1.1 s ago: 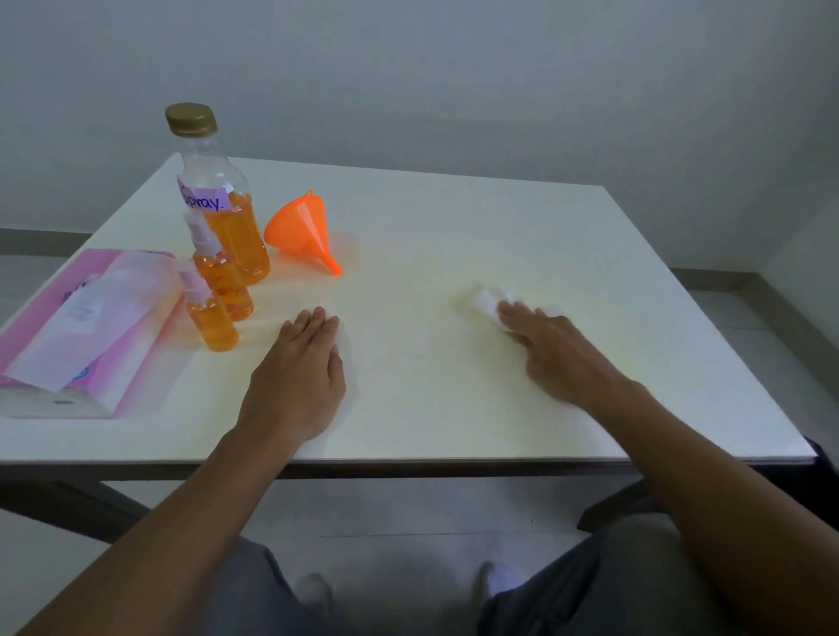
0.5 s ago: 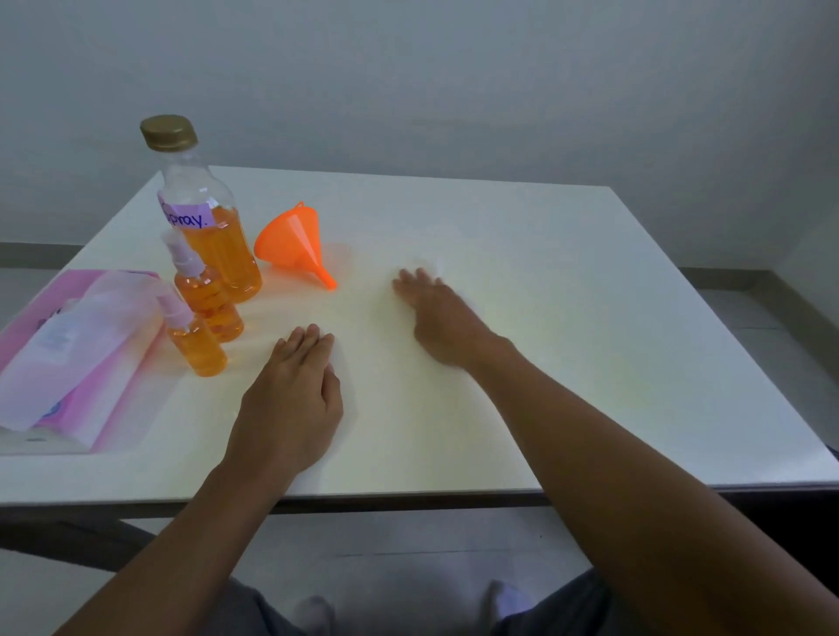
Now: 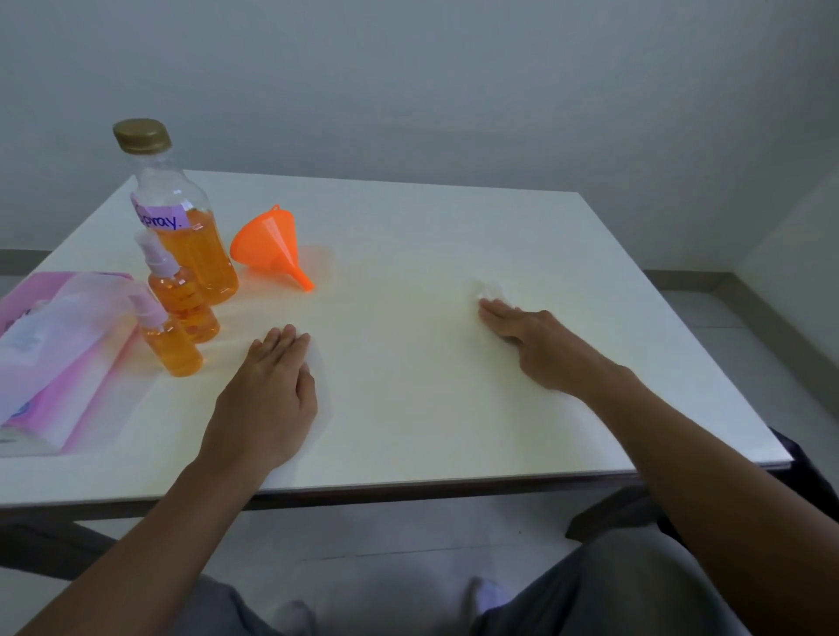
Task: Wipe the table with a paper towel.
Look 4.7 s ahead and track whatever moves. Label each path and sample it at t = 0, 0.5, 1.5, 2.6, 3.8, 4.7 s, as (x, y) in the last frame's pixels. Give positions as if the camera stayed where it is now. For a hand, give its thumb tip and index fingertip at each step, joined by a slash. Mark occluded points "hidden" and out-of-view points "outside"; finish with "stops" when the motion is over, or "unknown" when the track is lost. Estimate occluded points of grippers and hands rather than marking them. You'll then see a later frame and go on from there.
crumpled white paper towel: (490, 294) (456, 299) (386, 308) (370, 291) (565, 355) (715, 500)
left hand: (300, 364)/(300, 332) (299, 364)/(301, 330) (301, 367)/(300, 335) (299, 365)/(299, 334) (451, 383)/(453, 338) (599, 413)/(595, 378)
right hand: (532, 334)/(483, 298) (412, 303)/(391, 271) (412, 355)/(379, 312) (387, 325)/(351, 291) (587, 352)/(560, 331) (731, 503)/(725, 491)

